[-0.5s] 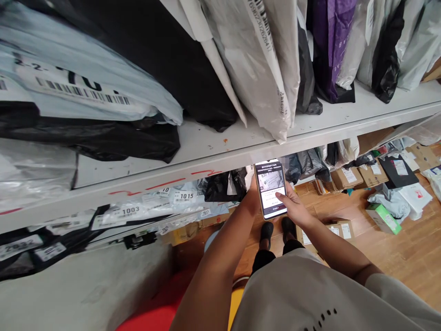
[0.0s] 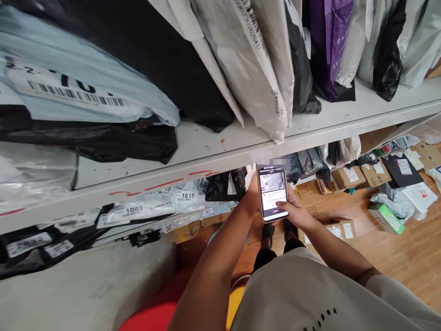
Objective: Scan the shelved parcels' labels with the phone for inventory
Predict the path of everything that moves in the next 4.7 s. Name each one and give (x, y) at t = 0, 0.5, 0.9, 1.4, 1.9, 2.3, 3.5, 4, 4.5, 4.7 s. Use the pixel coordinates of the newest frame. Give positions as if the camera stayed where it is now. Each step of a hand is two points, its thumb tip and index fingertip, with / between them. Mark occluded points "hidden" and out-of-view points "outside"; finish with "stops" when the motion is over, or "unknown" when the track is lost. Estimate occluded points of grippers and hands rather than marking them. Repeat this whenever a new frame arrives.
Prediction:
smartphone: (273, 193) (293, 195) (319, 189) (307, 194) (305, 195) (309, 199) (318, 199) (299, 174) (289, 166) (286, 164)
right hand: (273, 205)/(272, 188) (297, 214)/(292, 185) (322, 203)/(319, 179) (309, 213)/(309, 184) (305, 220)/(305, 185) (309, 221)/(313, 186) (322, 220)/(320, 188) (306, 184)/(297, 167) (293, 156)/(284, 156) (290, 150)/(280, 152)

